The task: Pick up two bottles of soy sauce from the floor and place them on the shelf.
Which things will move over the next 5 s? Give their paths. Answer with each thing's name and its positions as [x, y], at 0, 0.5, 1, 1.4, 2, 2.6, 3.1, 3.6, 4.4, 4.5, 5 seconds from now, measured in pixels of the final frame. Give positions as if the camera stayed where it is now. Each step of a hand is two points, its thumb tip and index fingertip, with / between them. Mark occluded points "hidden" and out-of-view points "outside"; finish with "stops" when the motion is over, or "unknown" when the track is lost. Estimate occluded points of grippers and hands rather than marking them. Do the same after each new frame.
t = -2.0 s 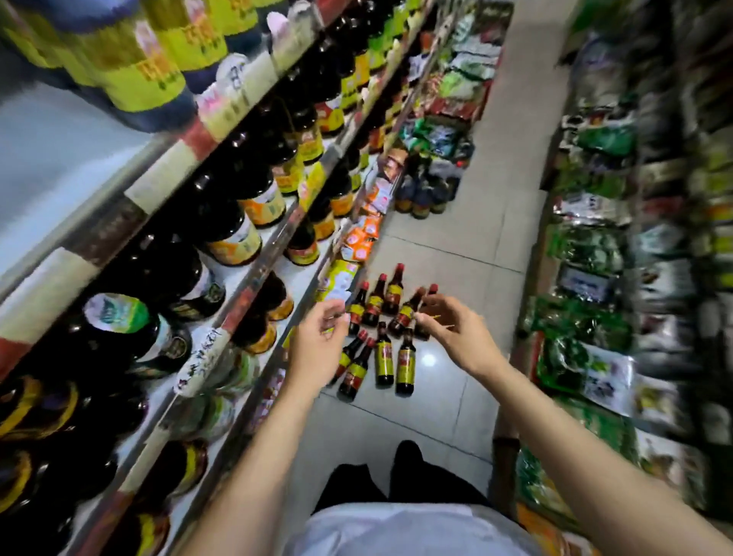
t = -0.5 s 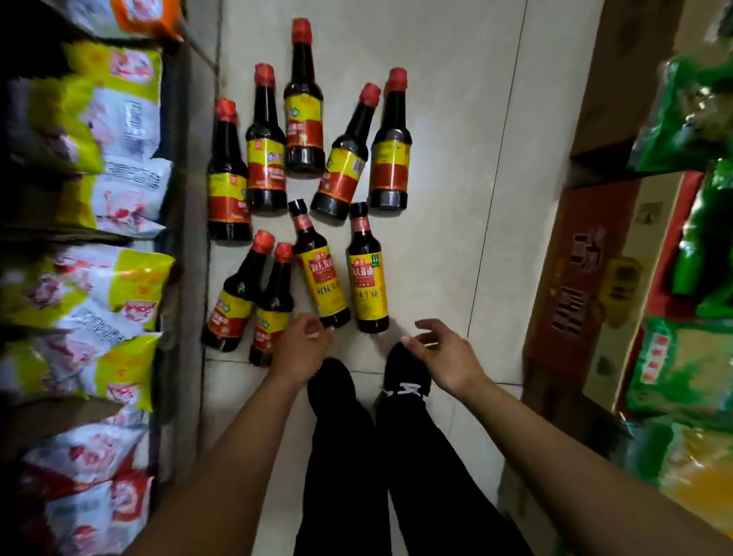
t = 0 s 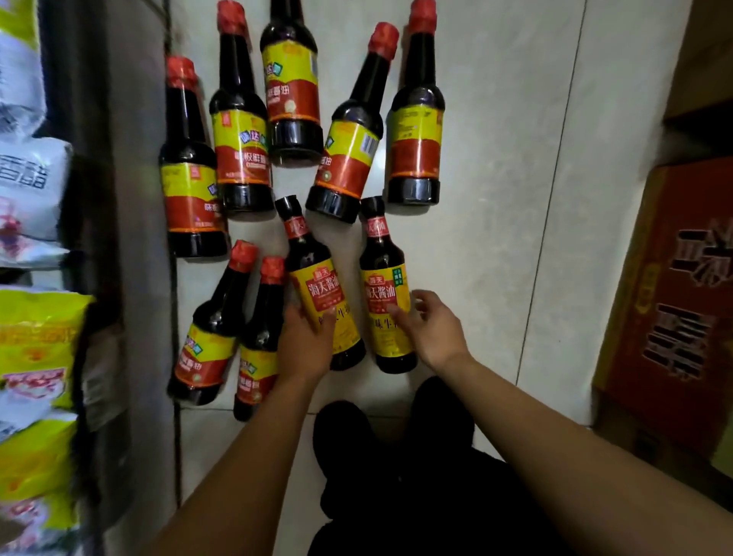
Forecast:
black-capped soy sauce bottle with yellow label: [321, 287] [320, 285] [320, 314] [299, 402] hidden hidden hidden hidden hidden hidden hidden
black-capped soy sauce bottle with yellow label: [385, 288] [384, 287] [403, 308] [461, 405] hidden hidden hidden hidden hidden hidden hidden
left hand: [332, 306]/[307, 293] [344, 294]/[308, 287] [335, 324]/[319, 309] [323, 437]/[287, 393] unknown
right hand: [387, 303]/[407, 291] [360, 304]/[393, 285] [385, 325]/[407, 308] [442, 471]/[481, 414] unknown

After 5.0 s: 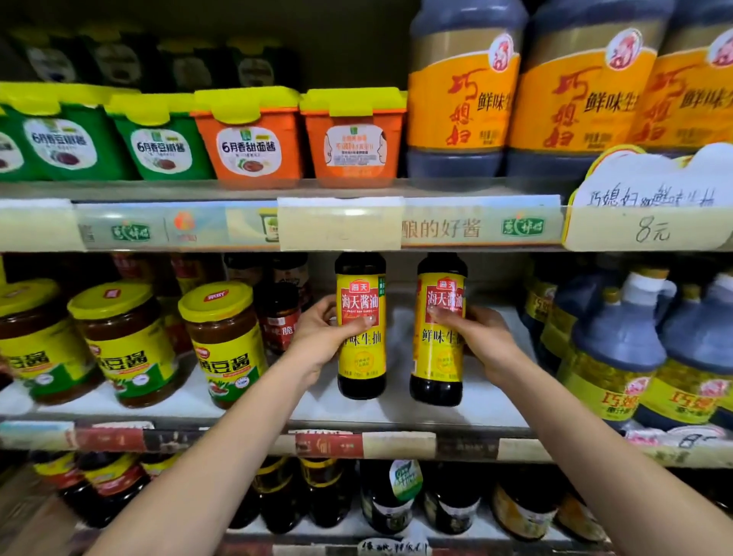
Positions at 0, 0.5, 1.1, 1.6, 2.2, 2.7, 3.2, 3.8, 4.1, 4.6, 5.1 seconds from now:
black-capped soy sauce bottle with yellow label: [361, 315] [366, 310] [354, 321] [354, 324] [354, 312] [354, 291] [353, 278] stops
black-capped soy sauce bottle with yellow label: [440, 319] [431, 314] [426, 324] [427, 325] [420, 314] [403, 292] [402, 277] stops
left hand: [372, 322]/[354, 299] [373, 336]/[355, 297] [361, 351]/[346, 314] [368, 385]/[343, 323] [368, 364]/[348, 324] [363, 334]/[348, 306] [362, 316]/[349, 291] [363, 310]/[348, 289] [363, 308]/[347, 287] [363, 310]/[349, 291] [364, 342]/[367, 332]
right hand: [426, 313]/[436, 308] [419, 328]/[431, 300] [414, 346]/[427, 310] [412, 385]/[434, 327] [397, 366]/[422, 326] [386, 335]/[408, 311] [385, 316]/[405, 296] [388, 309]/[411, 290] [390, 307]/[415, 286] [393, 306]/[418, 293] [433, 339]/[454, 331]

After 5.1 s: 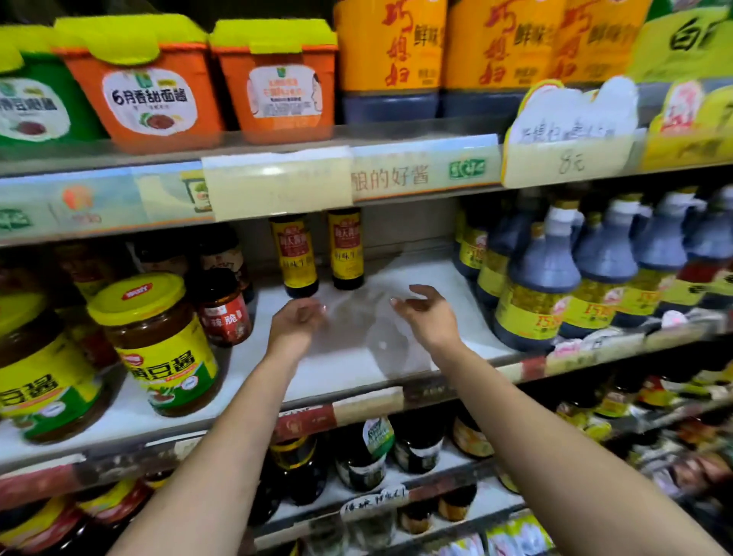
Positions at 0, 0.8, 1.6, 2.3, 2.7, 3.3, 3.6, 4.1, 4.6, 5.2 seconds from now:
left hand: [320, 316]/[321, 305] [568, 445]/[573, 443] outside outside outside outside outside outside outside outside
right hand: [389, 299]/[406, 289] [650, 481]/[652, 471] outside outside outside outside outside outside outside outside

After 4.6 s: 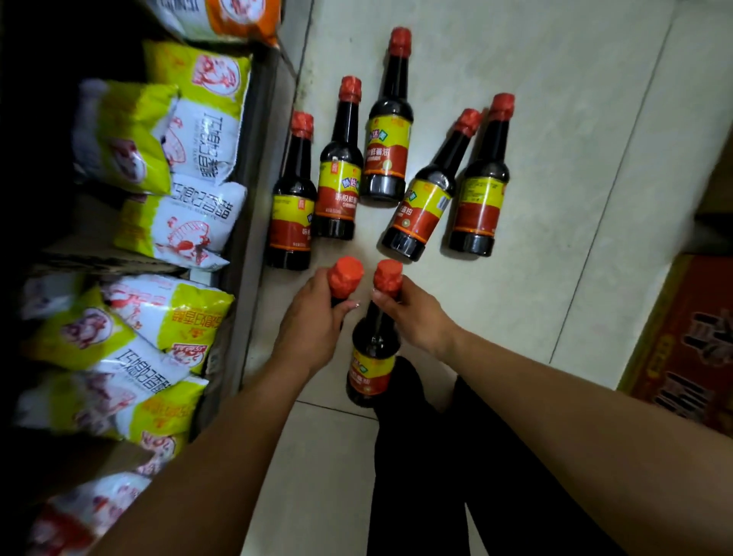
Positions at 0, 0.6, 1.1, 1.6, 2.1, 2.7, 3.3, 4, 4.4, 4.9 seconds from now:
red-capped soy sauce bottle with red and yellow label: [332, 315] [366, 347] hidden hidden hidden hidden hidden hidden hidden hidden
red-capped soy sauce bottle with red and yellow label: [374, 342] [605, 416] hidden hidden hidden hidden hidden hidden hidden hidden
left hand: [354, 297]/[336, 273] [472, 329]/[397, 225] unknown
right hand: [370, 288]/[375, 289] [677, 254]/[595, 219] unknown

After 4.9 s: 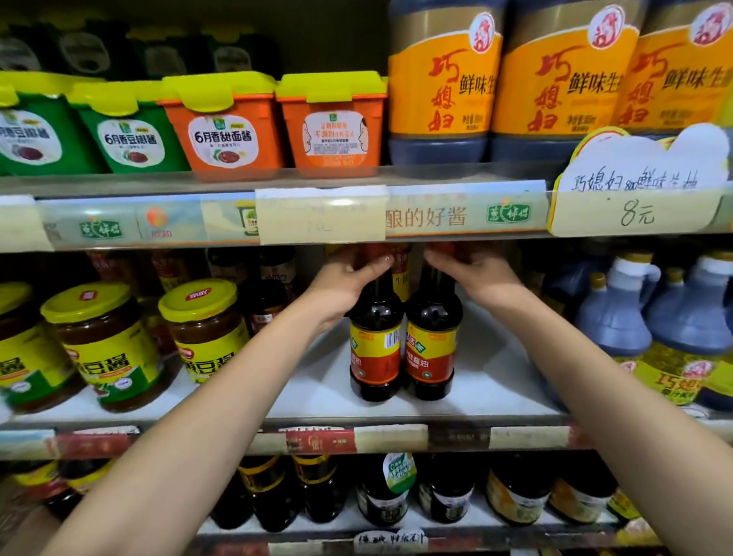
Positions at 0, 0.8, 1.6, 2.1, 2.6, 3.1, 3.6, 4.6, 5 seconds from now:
red-capped soy sauce bottle with red and yellow label: [433, 323] [436, 330] [445, 328] [446, 327] [451, 322] [452, 290] [450, 269] stops
left hand: [390, 257]/[384, 246] [392, 335]/[374, 279] [397, 382]/[370, 340] [391, 395]/[368, 343] [386, 396]/[366, 342] [388, 393]/[364, 339] [390, 395]/[368, 344] [388, 395]/[365, 342] [379, 396]/[361, 345]
right hand: [422, 252]/[433, 236] [426, 343]/[432, 290] [442, 384]/[438, 338] [422, 390]/[445, 329] [430, 387]/[460, 334] [435, 338]/[461, 293] [435, 312]/[460, 279] [410, 356]/[414, 320] [369, 384]/[384, 336]

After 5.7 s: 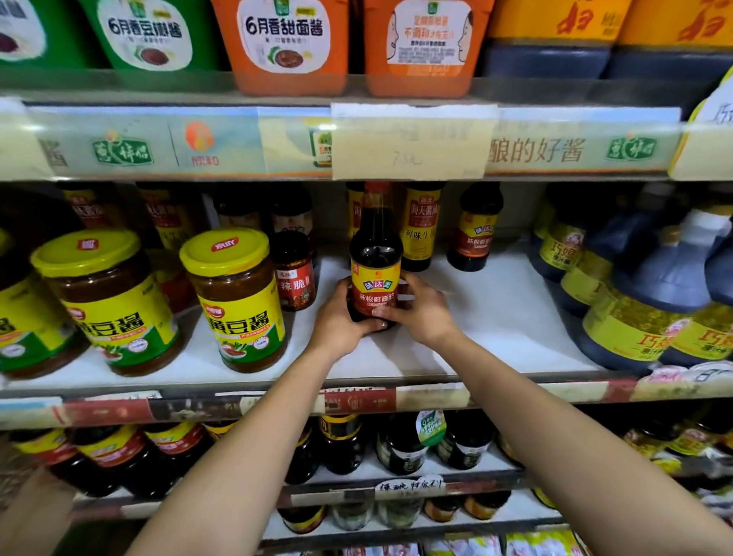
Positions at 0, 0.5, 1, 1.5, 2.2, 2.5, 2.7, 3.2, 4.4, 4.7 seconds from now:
left hand: [387, 323]/[361, 279] [378, 306]/[353, 266] [378, 303]/[356, 271] [402, 335]/[388, 309] outside outside outside outside outside outside
right hand: [371, 309]/[389, 271] [366, 294]/[383, 265] [368, 294]/[385, 263] [435, 336]/[439, 317] outside outside outside outside outside outside

